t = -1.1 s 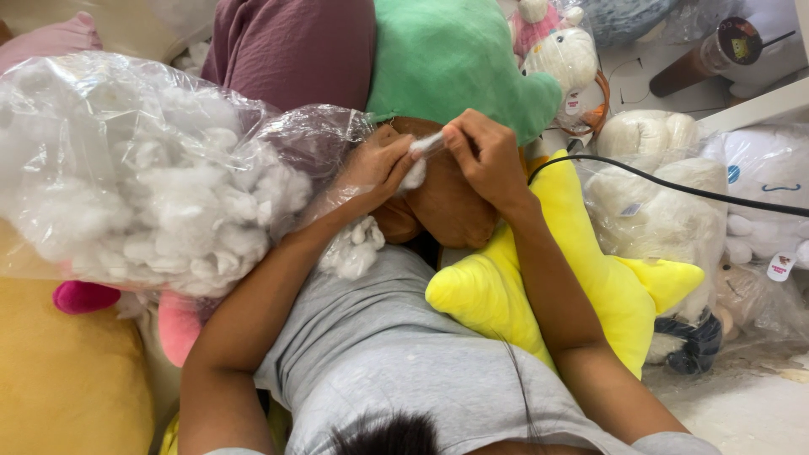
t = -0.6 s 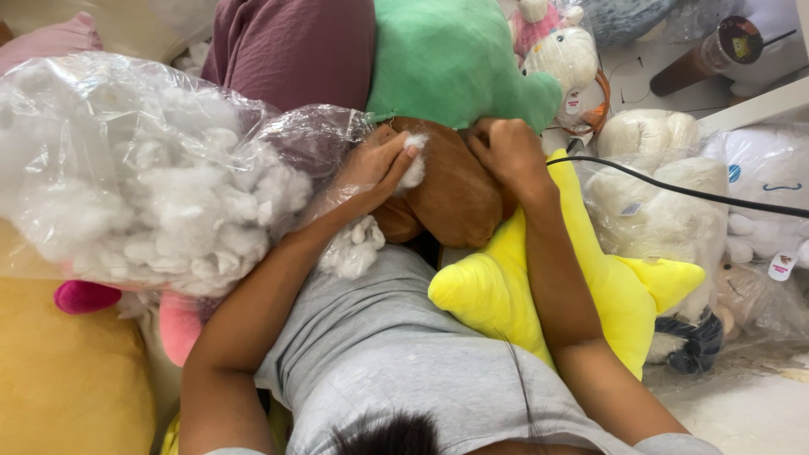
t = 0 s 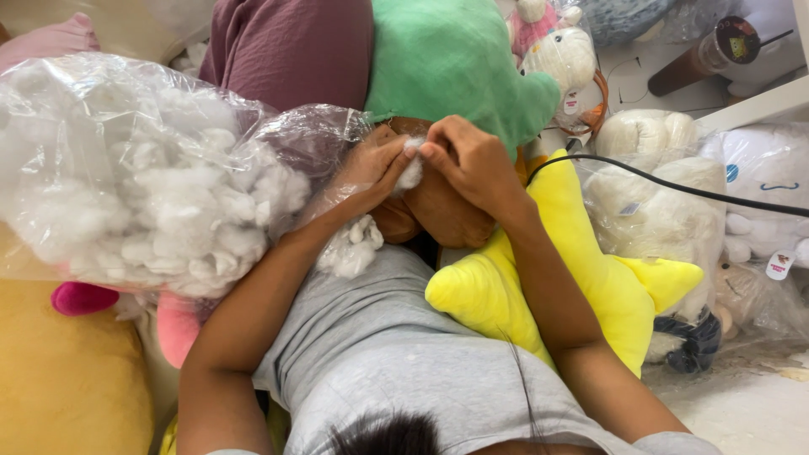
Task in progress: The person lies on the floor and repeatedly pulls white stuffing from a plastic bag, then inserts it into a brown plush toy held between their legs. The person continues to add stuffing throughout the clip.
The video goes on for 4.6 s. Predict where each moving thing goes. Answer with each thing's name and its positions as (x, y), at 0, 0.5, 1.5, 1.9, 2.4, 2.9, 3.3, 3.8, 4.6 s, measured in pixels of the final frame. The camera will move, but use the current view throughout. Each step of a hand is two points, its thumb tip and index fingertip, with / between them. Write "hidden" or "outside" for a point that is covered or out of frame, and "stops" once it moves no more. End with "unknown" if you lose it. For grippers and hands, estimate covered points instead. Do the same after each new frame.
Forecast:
left hand: (415, 149)/(397, 167) (420, 159)/(395, 176) (416, 156)/(395, 175) (418, 157)/(398, 174) (418, 162)/(403, 177) (416, 162)/(405, 168) (415, 160)/(411, 151) (424, 157)/(419, 133) (405, 137)/(399, 123)
right hand: (424, 145)/(429, 141) (433, 143)/(441, 162) (465, 135)/(481, 148) (465, 119)/(470, 119) (439, 129)/(441, 144) (467, 131)/(477, 135) (465, 117)/(476, 118) (421, 141)/(428, 153) (472, 144)/(478, 145)

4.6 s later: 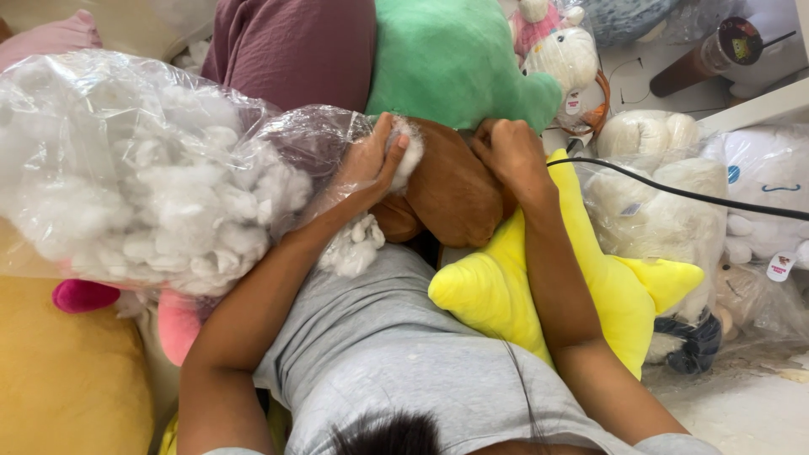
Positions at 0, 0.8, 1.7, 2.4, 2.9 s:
clump of white stuffing: (407, 152) (411, 153) (422, 162) stops
left hand: (407, 137)/(400, 123) (420, 161)/(407, 155) (425, 160)/(403, 173) stops
right hand: (474, 144)/(480, 146) (422, 143)/(425, 152) (475, 143)/(479, 142) (476, 128)/(465, 136) (460, 140)/(465, 155)

